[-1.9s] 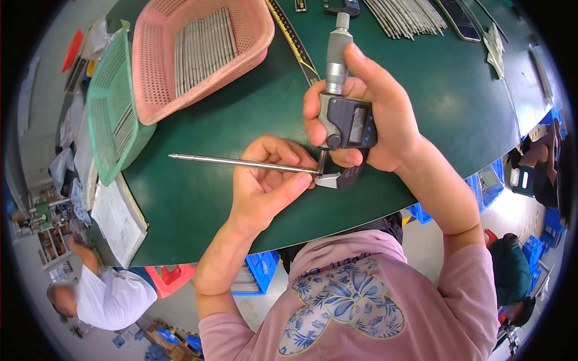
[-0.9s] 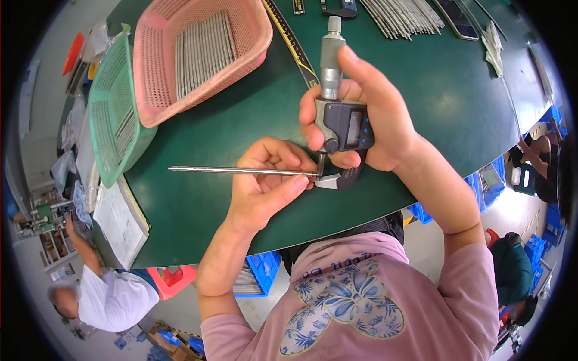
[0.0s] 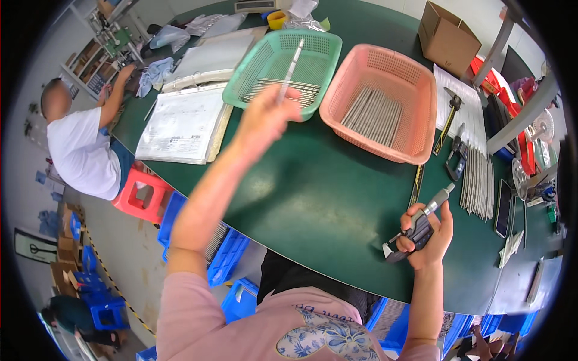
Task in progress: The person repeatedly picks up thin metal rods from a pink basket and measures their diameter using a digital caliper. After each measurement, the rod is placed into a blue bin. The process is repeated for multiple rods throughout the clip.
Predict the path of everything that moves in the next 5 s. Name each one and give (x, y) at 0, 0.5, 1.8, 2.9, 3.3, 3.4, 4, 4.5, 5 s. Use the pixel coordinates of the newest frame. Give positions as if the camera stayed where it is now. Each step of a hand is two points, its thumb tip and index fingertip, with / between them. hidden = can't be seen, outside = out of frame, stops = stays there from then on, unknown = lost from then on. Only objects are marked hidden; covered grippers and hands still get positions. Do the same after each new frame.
digital micrometer: (418, 227) (413, 224) (400, 208) (424, 221) stops
thin metal rod: (289, 74) (280, 85) hidden hidden hidden hidden hidden hidden hidden
thin metal rod: hidden hidden hidden (365, 184) (365, 186) (366, 186) (364, 190) (359, 195) (360, 197)
left hand: (292, 106)/(296, 98) (261, 87)/(267, 82) (352, 65)/(352, 71) (369, 186)/(382, 190) (368, 187)/(381, 191) (369, 188)/(383, 191) (378, 221)/(378, 215) (377, 226)/(378, 216) (380, 231)/(381, 219)
right hand: (449, 200)/(414, 211) (440, 199)/(406, 209) (419, 191)/(390, 203) (455, 200)/(421, 204) (457, 201)/(419, 204) (457, 200)/(420, 206) (454, 199)/(415, 208) (446, 198)/(413, 206) (449, 197)/(413, 210)

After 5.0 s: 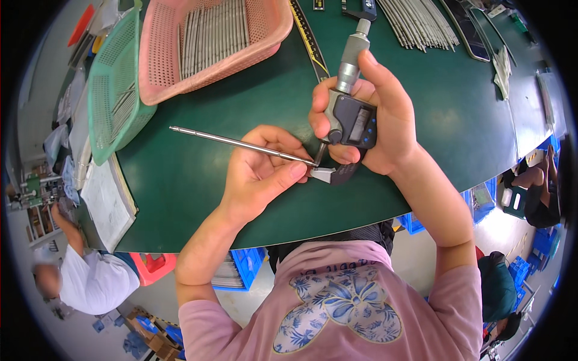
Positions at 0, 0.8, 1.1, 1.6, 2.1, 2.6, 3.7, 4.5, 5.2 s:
digital micrometer: (349, 117) (350, 118) (351, 119) (348, 118) (348, 118) (348, 120) (338, 127) (366, 105) (354, 108)
thin metal rod: (243, 144) (242, 145) (244, 144) (240, 150) (241, 151) (242, 151) (237, 164) (241, 120) (236, 141)
left hand: (301, 164)/(295, 145) (296, 161)/(291, 151) (294, 157)/(290, 149) (292, 165)/(287, 145) (295, 168)/(288, 148) (293, 160)/(289, 149) (289, 175)/(286, 155) (212, 183)/(226, 120) (283, 141)/(291, 145)
right hand: (370, 52)/(324, 108) (373, 50)/(323, 110) (371, 50)/(321, 110) (366, 57)/(315, 104) (367, 54)/(316, 106) (368, 53)/(318, 111) (349, 61)/(305, 119) (376, 79)/(329, 93) (370, 51)/(324, 87)

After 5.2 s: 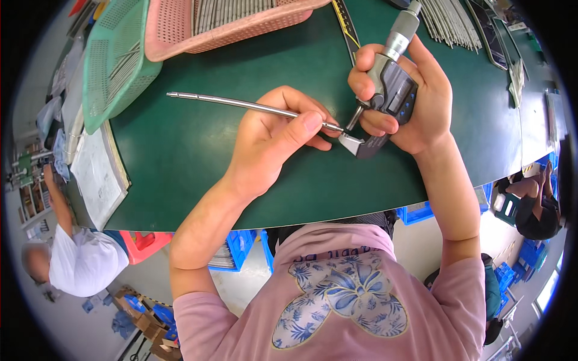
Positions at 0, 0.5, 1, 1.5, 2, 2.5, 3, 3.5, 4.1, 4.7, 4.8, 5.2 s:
digital micrometer: (390, 87) (386, 94) (383, 95) (380, 95) (385, 95) (382, 94) (383, 95) (379, 96) (379, 96) (375, 96) (380, 90) (355, 70)
thin metal rod: (256, 106) (261, 110) (266, 112) (262, 122) (270, 109) (262, 111) (263, 110) (261, 117) (250, 117) (128, 81) (136, 72) hidden
left hand: (313, 111)/(318, 117) (323, 129)/(322, 127) (325, 131)/(317, 127) (323, 147)/(316, 129) (324, 144)/(319, 126) (322, 137)/(316, 124) (322, 133)/(316, 124) (323, 146)/(314, 128) (306, 126)/(314, 121) (115, 95)/(116, 87) (121, 92)/(122, 83) (124, 64)/(127, 52)
right hand: (410, 35)/(364, 59) (413, 34)/(361, 72) (411, 31)/(349, 69) (400, 31)/(348, 72) (411, 29)/(348, 78) (411, 33)/(349, 68) (410, 33)/(347, 76) (401, 34)/(344, 79) (400, 37)/(348, 76) (409, 42)/(355, 73) (414, 37)/(356, 68) (371, 27)/(325, 63)

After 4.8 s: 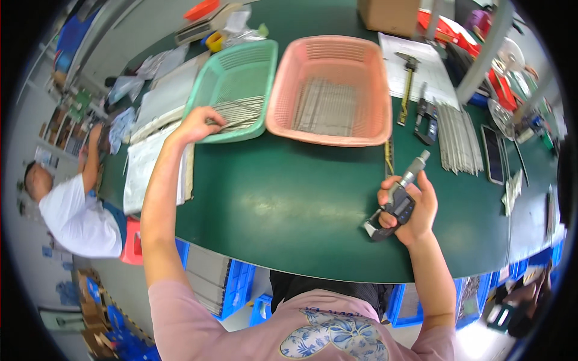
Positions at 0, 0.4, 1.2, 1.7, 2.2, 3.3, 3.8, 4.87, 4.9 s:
digital micrometer: (398, 200) (388, 186) (376, 197) (382, 210) (382, 208) (405, 201) (403, 202) stops
left hand: (218, 127)/(222, 122) (228, 107)/(231, 98) (257, 82)/(256, 71) (307, 109)/(292, 109) (305, 112)/(292, 117) (350, 195)/(348, 202) (350, 198)/(350, 203) (359, 224)/(350, 207) (359, 224)/(351, 207)
right hand: (426, 169)/(389, 185) (404, 160)/(372, 178) (392, 174)/(363, 188) (397, 190)/(365, 199) (395, 186)/(367, 195) (431, 169)/(394, 185) (431, 169)/(393, 189) (425, 169)/(386, 193) (425, 169)/(386, 193)

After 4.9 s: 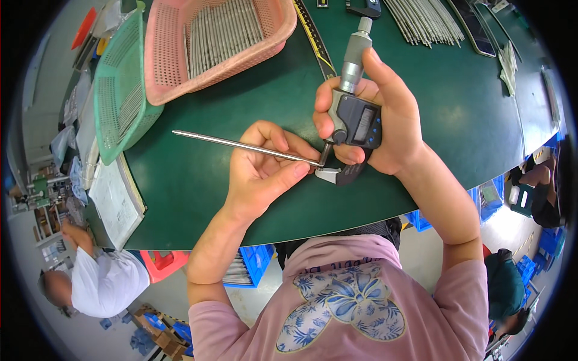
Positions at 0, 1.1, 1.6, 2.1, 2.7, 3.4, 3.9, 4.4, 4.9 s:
digital micrometer: (354, 116) (356, 116) (351, 117) (353, 118) (369, 103) (351, 117) (362, 107) (356, 115) (355, 117)
thin metal rod: (247, 146) (249, 144) (246, 150) (249, 153) (301, 125) (240, 129) (243, 145) (248, 149) (251, 148)
left hand: (305, 164)/(283, 146) (304, 161)/(291, 146) (306, 165)/(291, 150) (307, 172)/(292, 155) (279, 187)/(293, 168) (249, 156)/(249, 107) (276, 138)/(284, 144) (292, 149)/(295, 152) (298, 160)/(294, 149)
right hand: (374, 49)/(324, 107) (376, 45)/(323, 109) (366, 52)/(317, 107) (368, 49)/(322, 112) (396, 39)/(318, 82) (362, 75)/(309, 102) (383, 44)/(332, 92) (373, 49)/(327, 103) (367, 47)/(324, 107)

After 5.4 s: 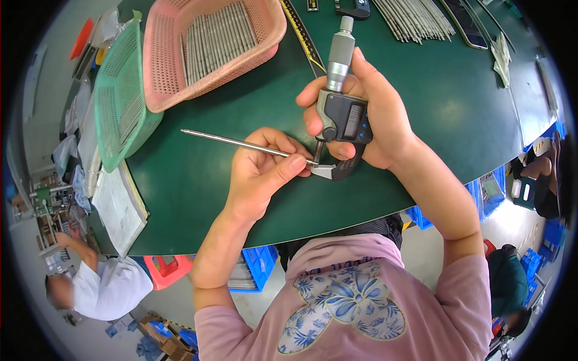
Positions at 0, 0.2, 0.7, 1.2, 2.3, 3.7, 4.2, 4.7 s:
digital micrometer: (342, 115) (343, 115) (346, 114) (342, 114) (345, 115) (345, 117) (472, 166) (493, 345)
thin metal rod: (249, 145) (248, 151) (250, 146) (247, 149) (247, 147) (246, 148) (231, 146) (238, 145)
left hand: (299, 158)/(289, 148) (301, 163)/(288, 148) (308, 167)/(297, 150) (306, 165)/(295, 153) (302, 156)/(294, 151) (300, 157)/(293, 152) (283, 148)/(278, 148) (289, 152)/(284, 150)
right hand: (357, 50)/(308, 105) (356, 54)/(307, 106) (360, 46)/(315, 107) (355, 51)/(311, 100) (359, 47)/(314, 108) (360, 47)/(313, 109) (506, 191)/(400, 195) unknown

